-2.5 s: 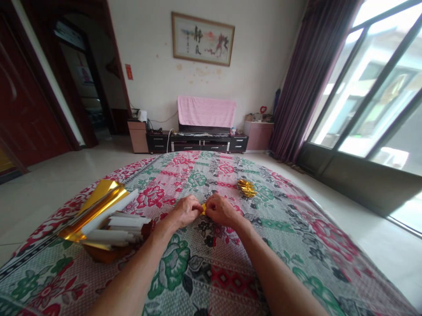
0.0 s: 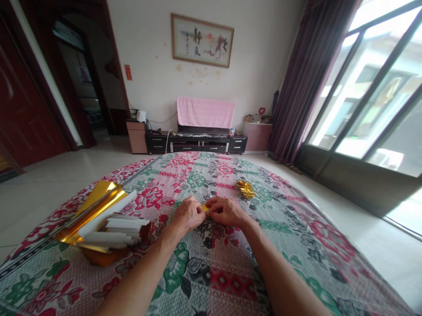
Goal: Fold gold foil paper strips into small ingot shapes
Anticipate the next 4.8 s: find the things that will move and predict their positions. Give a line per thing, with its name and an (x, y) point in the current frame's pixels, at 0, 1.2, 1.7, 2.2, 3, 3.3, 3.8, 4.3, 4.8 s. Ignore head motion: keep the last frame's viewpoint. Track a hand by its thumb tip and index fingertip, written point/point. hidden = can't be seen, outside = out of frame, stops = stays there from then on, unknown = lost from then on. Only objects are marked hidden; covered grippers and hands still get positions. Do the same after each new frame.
left hand: (201, 211)/(200, 217) (200, 211)/(202, 213) (194, 210)/(201, 211) (199, 213)/(200, 212) (193, 213)/(195, 216) (190, 211)/(202, 208) (191, 211)/(205, 207) stops
right hand: (212, 214)/(207, 217) (214, 216)/(205, 217) (204, 212)/(206, 214) (205, 212)/(204, 213) (212, 212)/(204, 215) (214, 211)/(204, 216) (214, 210)/(207, 206) (215, 211)/(207, 212) (211, 207)/(206, 201)

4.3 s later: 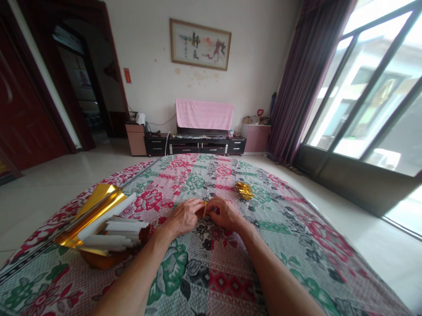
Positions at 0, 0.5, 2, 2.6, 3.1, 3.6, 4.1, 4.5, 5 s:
left hand: (192, 215)/(206, 207) (192, 215)/(206, 208) (201, 213)/(205, 209) (202, 214)/(207, 211) (202, 212)/(207, 209) (201, 212)/(206, 207) (202, 213)/(204, 210) (193, 216)/(202, 215) (199, 214)/(201, 215)
right hand: (214, 213)/(207, 214) (210, 209)/(205, 203) (206, 211)/(201, 204) (211, 210)/(207, 199) (208, 210)/(203, 210) (208, 210)/(202, 205) (206, 209)/(201, 209) (204, 212)/(201, 212) (204, 213)/(201, 211)

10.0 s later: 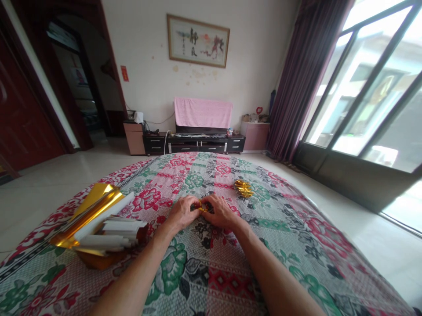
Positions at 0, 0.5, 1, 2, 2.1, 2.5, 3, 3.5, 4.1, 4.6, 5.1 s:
left hand: (199, 210)/(200, 206) (194, 206)/(201, 200) (197, 208)/(199, 206) (196, 212)/(201, 209) (194, 211)/(200, 208) (191, 207)/(195, 208) (194, 209)/(197, 209) (196, 211)/(200, 213) (196, 209)/(198, 211) (195, 213)/(197, 213) (194, 208)/(193, 214)
right hand: (201, 212)/(201, 204) (205, 213)/(202, 201) (207, 210)/(205, 197) (210, 203)/(208, 206) (209, 203)/(208, 207) (208, 204)/(206, 203) (204, 207)/(202, 206) (206, 212)/(201, 214) (205, 213)/(201, 213) (204, 208)/(201, 212) (203, 207)/(203, 212)

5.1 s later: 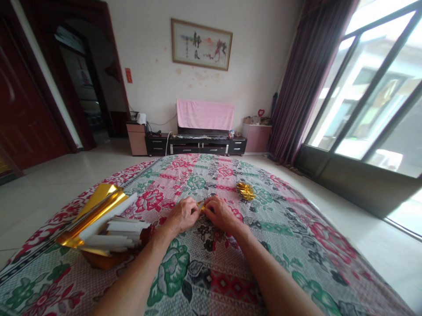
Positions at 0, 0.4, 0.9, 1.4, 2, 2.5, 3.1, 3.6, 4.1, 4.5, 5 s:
left hand: (196, 210)/(196, 216) (195, 210)/(195, 215) (195, 212)/(199, 212) (196, 212)/(200, 213) (196, 212)/(198, 211) (195, 212)/(201, 204) (196, 211)/(202, 211) (193, 208)/(200, 210) (197, 208)/(200, 211) (197, 208)/(202, 200) (197, 207)/(199, 211)
right hand: (205, 209)/(206, 214) (205, 209)/(205, 214) (205, 209)/(205, 215) (206, 209)/(203, 211) (203, 210)/(203, 212) (208, 209)/(204, 206) (207, 204)/(204, 198) (207, 205)/(205, 201) (207, 207)/(206, 203) (208, 205)/(208, 207) (207, 203)/(207, 208)

